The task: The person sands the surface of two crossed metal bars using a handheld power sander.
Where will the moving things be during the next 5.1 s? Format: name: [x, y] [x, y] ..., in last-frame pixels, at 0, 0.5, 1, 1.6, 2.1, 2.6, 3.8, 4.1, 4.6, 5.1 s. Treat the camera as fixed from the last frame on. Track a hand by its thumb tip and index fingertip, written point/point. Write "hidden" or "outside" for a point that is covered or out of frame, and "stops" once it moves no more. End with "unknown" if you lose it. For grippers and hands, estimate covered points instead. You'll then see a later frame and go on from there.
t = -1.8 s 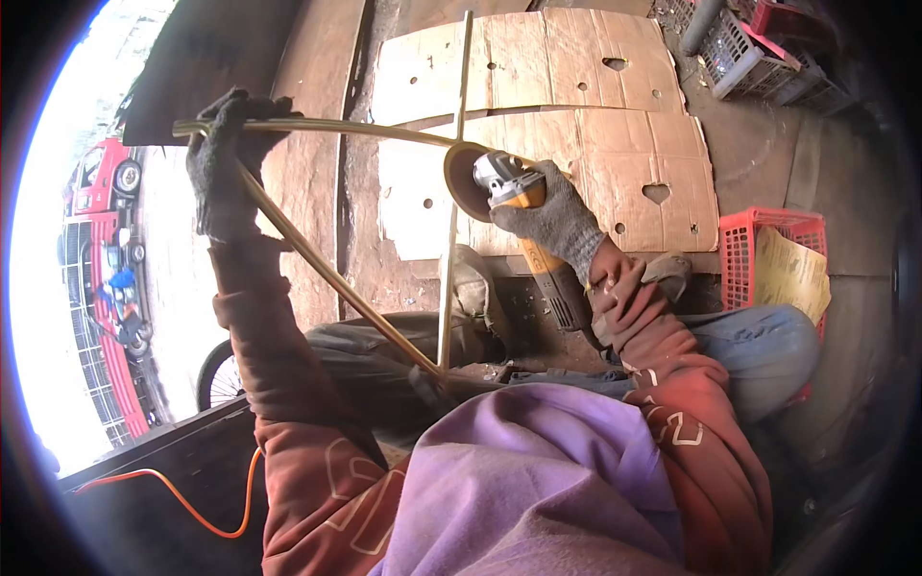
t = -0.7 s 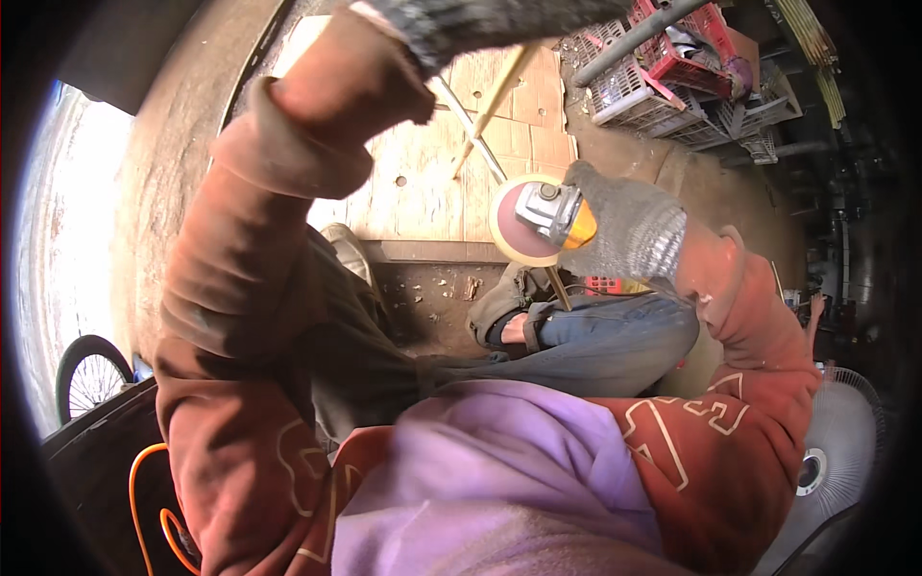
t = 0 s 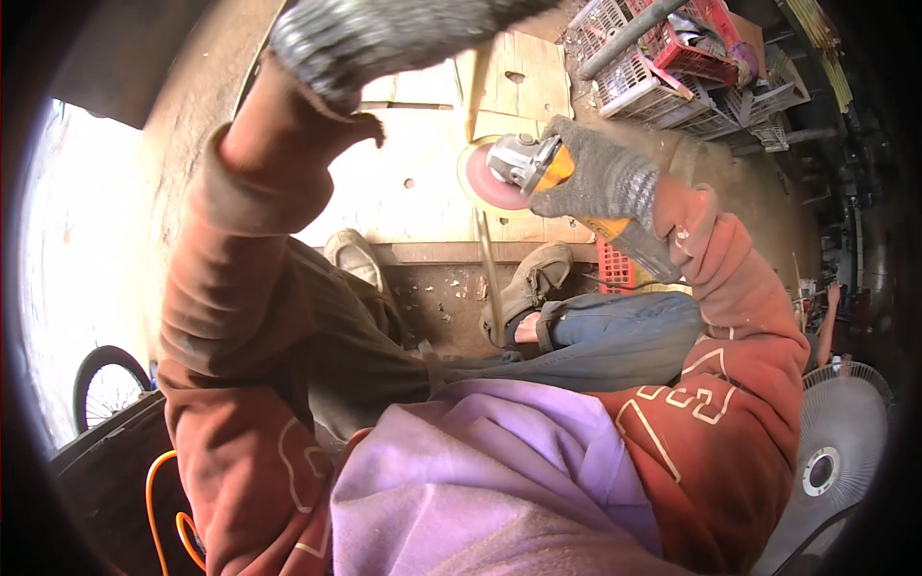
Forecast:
yellow and grey power sander: [565, 179] [493, 213] [468, 209] [480, 210] [578, 223] [444, 265] [408, 272] [424, 264] [408, 273] [423, 264]
crossed brass bar frame: [470, 130] [446, 116] [425, 118] [441, 112] [446, 128] [458, 130] [431, 143] [441, 150] [447, 154] [458, 149]
left hand: outside outside outside outside outside [226, 151]/[277, 74] [180, 255]/[246, 205] [232, 279]/[244, 223] [260, 293]/[257, 244] [261, 246]/[255, 222]
right hand: [535, 206]/[550, 147] [471, 194]/[479, 178] [439, 224]/[455, 179] [457, 203]/[476, 179] [582, 191]/[579, 181] [431, 266]/[434, 219] [393, 258]/[399, 226] [405, 266]/[403, 219] [399, 279]/[400, 223] [412, 262]/[412, 221]

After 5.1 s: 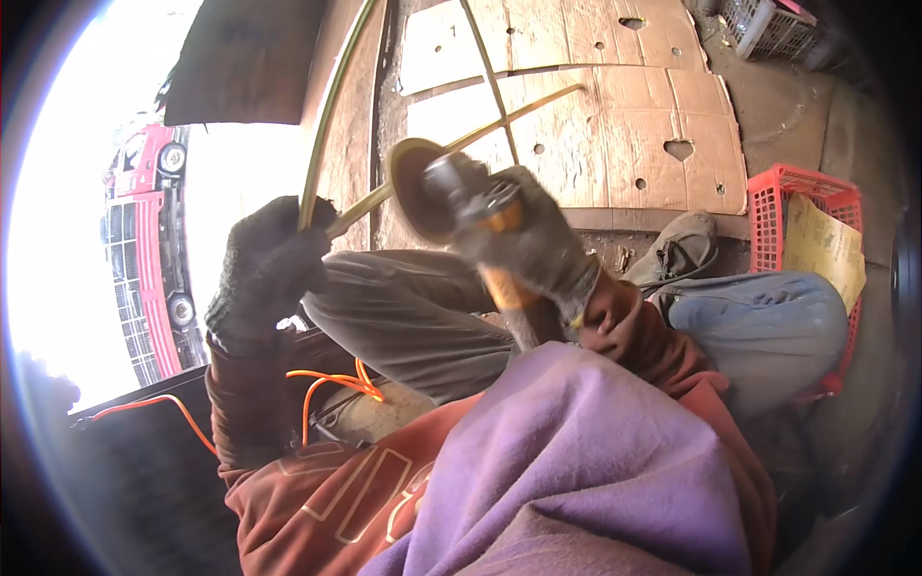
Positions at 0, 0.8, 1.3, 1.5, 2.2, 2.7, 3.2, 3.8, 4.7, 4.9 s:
yellow and grey power sander: [490, 238] [492, 215] [507, 203] [538, 193] [533, 192] [527, 188] [504, 211] [524, 179] [514, 179] [529, 171]
crossed brass bar frame: [504, 121] [529, 94] [542, 82] [533, 83] [531, 81] [526, 78] [544, 56] [538, 65] stops
left hand: [320, 235]/[327, 216] [321, 185]/[323, 167] [304, 189]/[308, 166] [305, 173]/[304, 167] [312, 161]/[310, 163] [300, 137]/[287, 96] [275, 91]/[300, 77] [303, 126]/[310, 94] [284, 109]/[302, 87] [285, 127]/[297, 103]
right hand: [470, 237]/[483, 196] [479, 206]/[494, 176] [493, 191]/[507, 154] [508, 163]/[517, 142] [522, 159]/[533, 147] [508, 154]/[518, 145] [490, 181]/[504, 167] [520, 143]/[516, 130] [515, 136]/[519, 127] [524, 126]/[522, 122]

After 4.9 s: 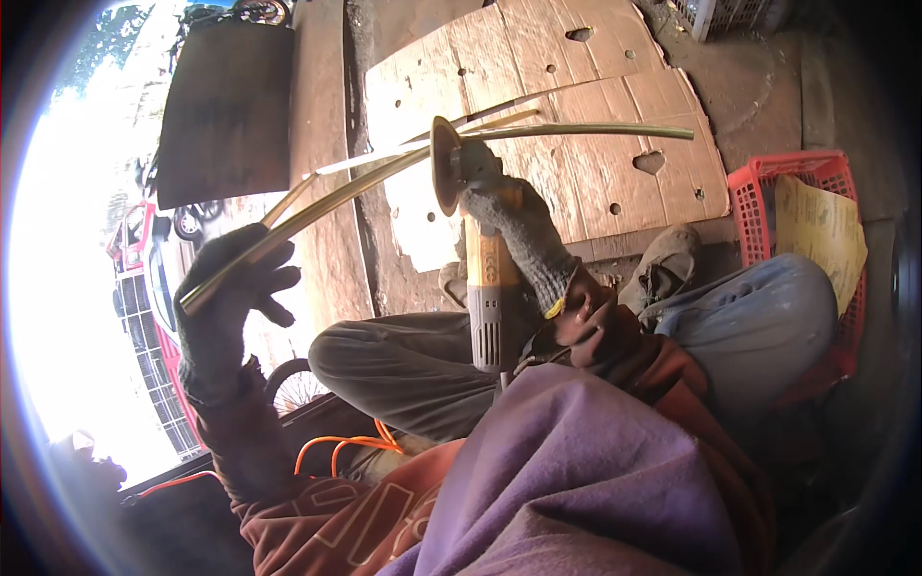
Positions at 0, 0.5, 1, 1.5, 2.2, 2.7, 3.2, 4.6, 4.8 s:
yellow and grey power sander: [486, 238] [482, 243] [468, 258] [505, 257] [625, 254] [612, 286] [514, 301] [477, 213] [482, 268]
crossed brass bar frame: [464, 137] [465, 136] [444, 144] [430, 152] [392, 289] [350, 264] [344, 212] [321, 229] [334, 219]
left hand: [249, 264]/[257, 231] [238, 237]/[235, 197] [205, 236]/[231, 203] [203, 177]/[220, 156] [171, 217]/[240, 137] [116, 148]/[179, 94] [153, 96]/[200, 82] [152, 95]/[202, 78] [160, 123]/[199, 105]
right hand: [472, 196]/[472, 188] [465, 215]/[471, 197] [439, 243]/[450, 222] [503, 201]/[494, 203] [675, 206]/[628, 199] [592, 249]/[605, 199] [484, 326]/[500, 254] [465, 255]/[468, 182] [462, 293]/[472, 232]

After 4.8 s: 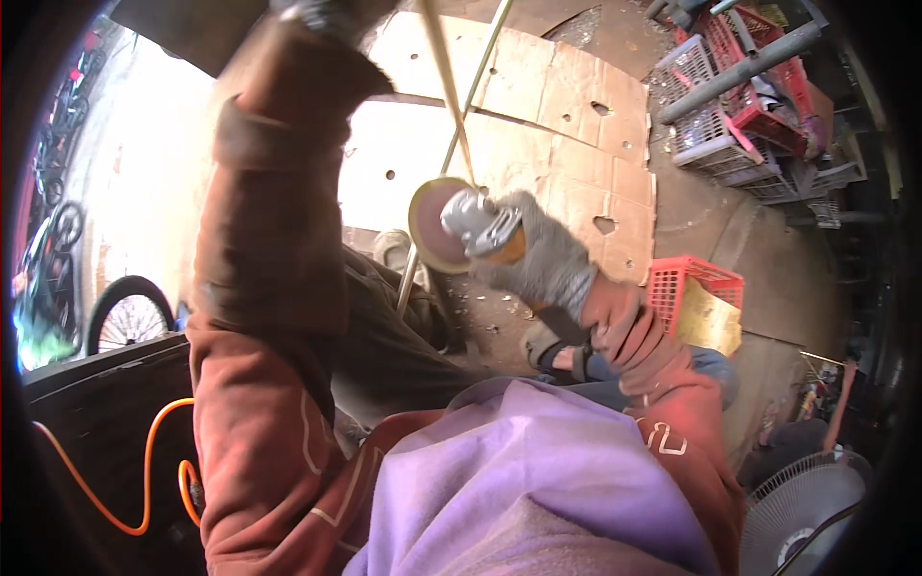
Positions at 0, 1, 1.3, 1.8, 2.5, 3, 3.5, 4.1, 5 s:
yellow and grey power sander: [507, 251] [444, 214] [443, 251] [580, 225] [558, 344] [564, 321] [572, 289] [584, 245] [537, 226]
crossed brass bar frame: [460, 125] [392, 126] [395, 124] [470, 132] [529, 221] [563, 89] [560, 79] [544, 168] [512, 119]
left hand: outside outside outside outside [775, 167]/[753, 140] [766, 198]/[760, 176] [761, 170]/[758, 148] [762, 120]/[755, 82] outside
right hand: [481, 267]/[504, 214] [419, 216]/[437, 190] [416, 248]/[433, 214] [546, 249]/[567, 191] [556, 360]/[572, 309] [559, 339]/[580, 287] [553, 312]/[584, 255] [550, 258]/[575, 206] [524, 208]/[527, 185]

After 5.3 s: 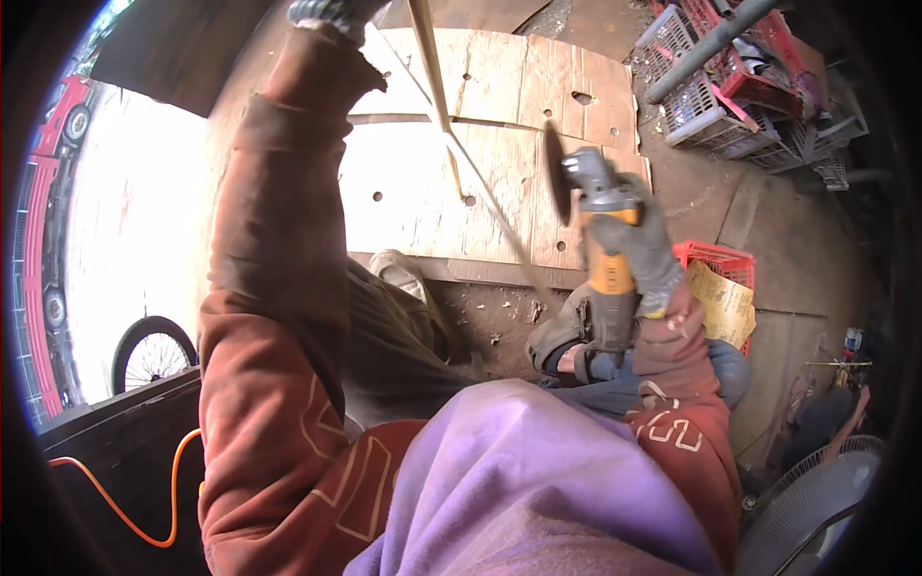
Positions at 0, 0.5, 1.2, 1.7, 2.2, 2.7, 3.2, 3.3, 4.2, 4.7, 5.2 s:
yellow and grey power sander: [608, 238] [639, 226] [559, 174] [577, 162] [587, 188] [583, 214] [671, 258] [663, 274] [657, 272] [541, 254] [465, 237]
crossed brass bar frame: [445, 130] [488, 119] [508, 106] [499, 128] [481, 138] [466, 141] [437, 135] [453, 129] [452, 136] [454, 125] [379, 145]
left hand: outside outside outside outside outside outside outside [480, 12]/[475, 45] unknown
right hand: [587, 224]/[599, 188] [633, 249]/[643, 184] [577, 195]/[572, 144] [582, 200]/[590, 136] [569, 225]/[585, 166] [564, 252]/[571, 182] [679, 224]/[670, 206] [686, 237]/[660, 227] [697, 234]/[660, 214] [552, 211]/[540, 211] [459, 205]/[469, 198]

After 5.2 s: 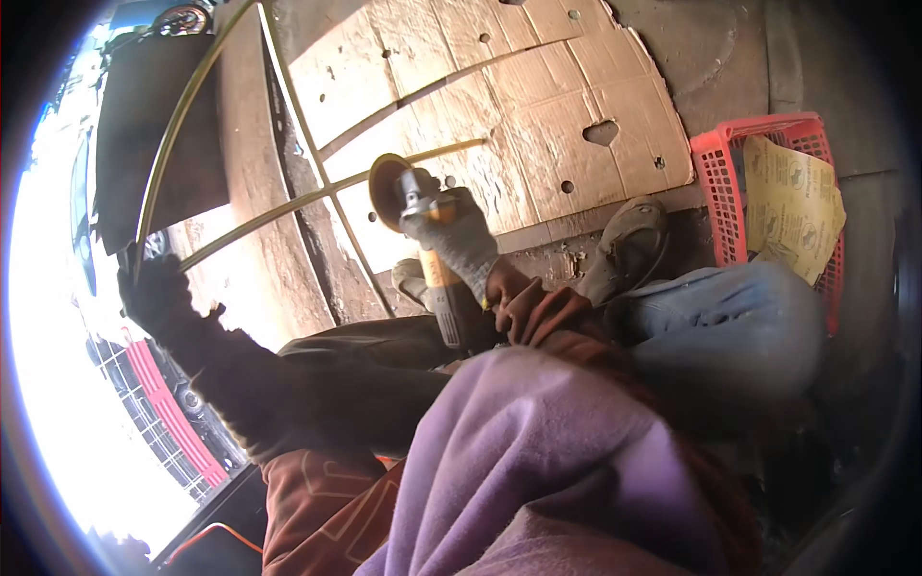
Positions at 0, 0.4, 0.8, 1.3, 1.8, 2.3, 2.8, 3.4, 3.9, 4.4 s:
yellow and grey power sander: [434, 242] [477, 213] [449, 224] [443, 222] [468, 213] [459, 217] [475, 219] [480, 215] [477, 220] [442, 232]
crossed brass bar frame: [329, 189] [325, 208] [318, 206] [309, 204] [309, 199] [307, 199] [310, 201] [313, 201] [316, 205] [322, 203]
right hand: [406, 219]/[425, 197] [457, 181]/[472, 181] [429, 204]/[448, 195] [423, 193]/[443, 188] [448, 181]/[458, 179] [432, 190]/[444, 190] [461, 182]/[478, 189] [461, 180]/[471, 190] [461, 182]/[485, 184] [422, 205]/[440, 194]

